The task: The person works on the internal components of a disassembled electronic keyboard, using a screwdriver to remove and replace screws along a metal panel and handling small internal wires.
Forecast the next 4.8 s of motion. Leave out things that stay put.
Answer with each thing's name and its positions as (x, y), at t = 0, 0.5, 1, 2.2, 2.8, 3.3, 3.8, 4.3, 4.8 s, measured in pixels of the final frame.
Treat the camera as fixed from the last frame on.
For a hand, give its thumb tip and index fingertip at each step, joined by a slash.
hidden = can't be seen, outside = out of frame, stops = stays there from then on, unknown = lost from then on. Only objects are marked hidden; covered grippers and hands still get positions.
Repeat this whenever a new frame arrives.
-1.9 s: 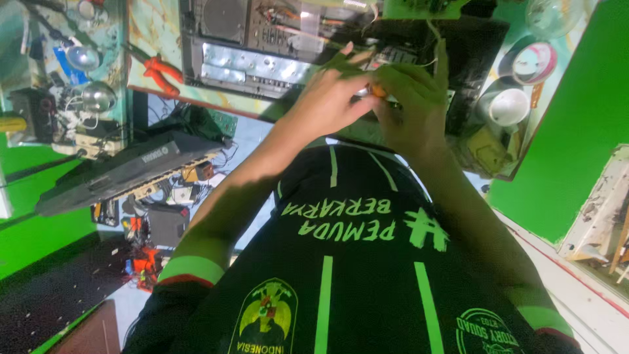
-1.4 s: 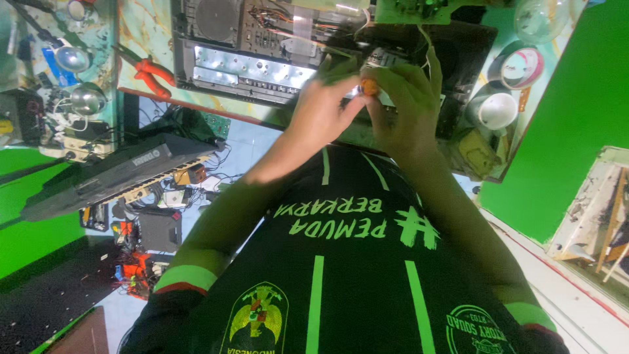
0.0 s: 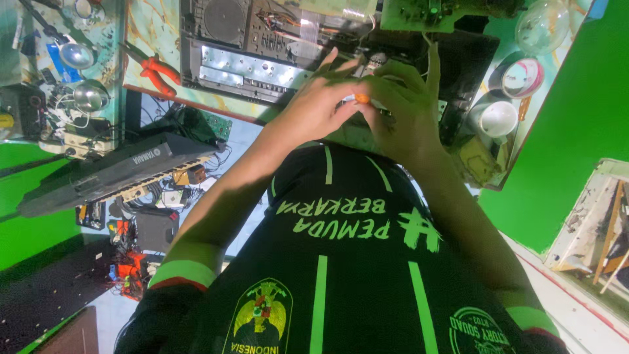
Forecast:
orange and black screwdriver: (363, 98) (372, 105) (371, 103) (349, 87) (350, 85) (351, 86) (351, 88) (354, 90) (409, 125)
left hand: (361, 108)/(368, 96) (362, 107)/(372, 104) (360, 112)/(371, 93) (342, 101)/(347, 102) (343, 99)/(348, 99) (342, 100)/(347, 94) (343, 101)/(346, 99) (344, 106)/(346, 108) (359, 118)/(368, 114)
right hand: (362, 102)/(362, 92) (373, 117)/(367, 95) (346, 112)/(362, 86) (356, 102)/(360, 97) (354, 105)/(360, 97) (356, 103)/(360, 98) (354, 103)/(360, 98) (350, 113)/(359, 94) (359, 115)/(369, 102)

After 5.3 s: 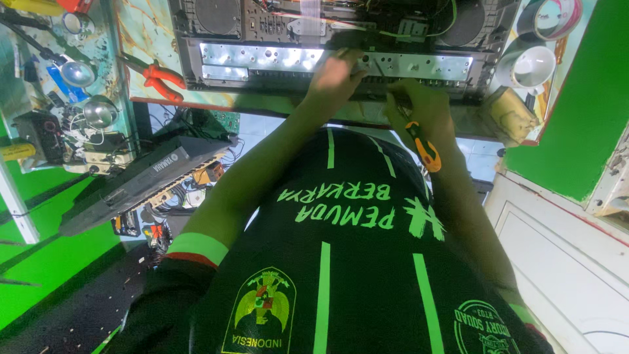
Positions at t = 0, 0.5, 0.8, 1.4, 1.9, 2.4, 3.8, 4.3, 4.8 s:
orange and black screwdriver: (413, 130) (401, 124) (400, 123) (406, 98) (397, 105) (383, 97) hidden (385, 81) (383, 81)
left hand: (368, 75)/(362, 55) (370, 74)/(364, 65) (369, 73)/(365, 67) (368, 71)/(365, 62) (371, 86)/(381, 62) (381, 105)/(388, 80) (380, 83)/(382, 77) (383, 83)/(387, 74) (377, 85)/(381, 77)
right hand: (388, 97)/(390, 85) (379, 100)/(384, 91) (379, 97)/(381, 90) (380, 75)/(385, 81) (372, 89)/(376, 81) (399, 110)/(403, 52) (389, 92)/(378, 72) (378, 91)/(380, 69) (386, 91)/(381, 75)

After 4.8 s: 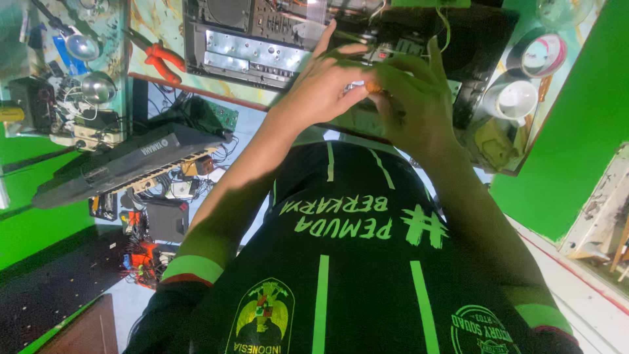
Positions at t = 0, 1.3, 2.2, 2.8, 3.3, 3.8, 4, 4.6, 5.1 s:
orange and black screwdriver: (372, 87) (373, 81) (260, 90) (131, 40) (106, 9) (179, 5) (175, 3) outside (174, 8)
left hand: (367, 92)/(372, 85) (371, 91)/(379, 86) (288, 85)/(301, 80) (168, 63)/(173, 70) (119, 32)/(133, 29) (176, 30)/(188, 26) (172, 26)/(185, 24) (150, 5)/(170, 13) (168, 33)/(184, 48)
right hand: (373, 95)/(369, 78) (373, 97)/(380, 72) (366, 101)/(361, 104) (266, 60)/(268, 62) (158, 29)/(151, 17) (181, 20)/(174, 13) (182, 18)/(177, 13) (181, 26)/(178, 13) (189, 49)/(189, 41)

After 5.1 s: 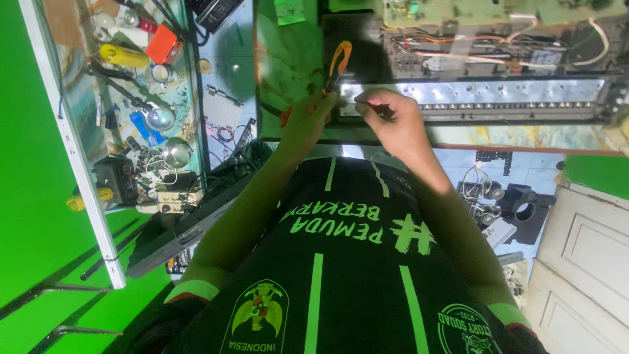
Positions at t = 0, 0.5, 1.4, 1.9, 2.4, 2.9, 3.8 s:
orange and black screwdriver: (334, 75) (455, 125) (532, 129) (519, 101) (520, 79) (511, 81) (509, 72)
left hand: (332, 98)/(338, 107) (454, 156)/(454, 152) (524, 157)/(516, 162) (505, 129)/(502, 132) (519, 105)/(511, 114) (517, 102)/(513, 97) (504, 92)/(493, 101)
right hand: (361, 108)/(359, 102) (477, 160)/(474, 150) (538, 161)/(545, 154) (533, 138)/(535, 129) (566, 113)/(565, 108) (536, 104)/(537, 100) (517, 96)/(520, 94)

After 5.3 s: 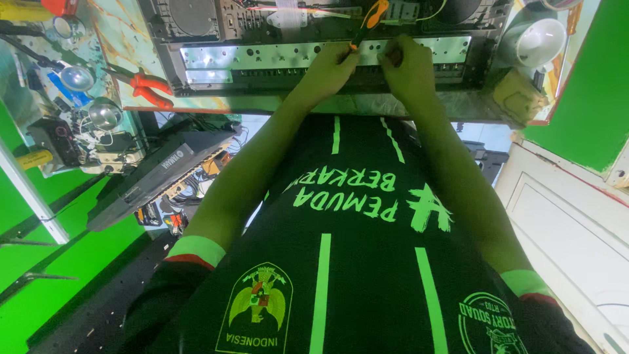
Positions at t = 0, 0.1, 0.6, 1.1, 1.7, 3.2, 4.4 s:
orange and black screwdriver: (365, 28) (364, 26) (363, 26) (361, 28) (361, 24) (491, 89) (278, 147)
left hand: (358, 53)/(351, 68) (357, 53)/(350, 67) (355, 52)/(349, 67) (355, 54)/(348, 68) (355, 58)/(355, 67) (355, 83)/(362, 72) (182, 158)/(195, 171)
right hand: (380, 54)/(386, 50) (381, 56)/(386, 50) (381, 53)/(381, 45) (380, 53)/(380, 44) (385, 59)/(386, 43) (419, 72)/(399, 71) (207, 162)/(204, 156)

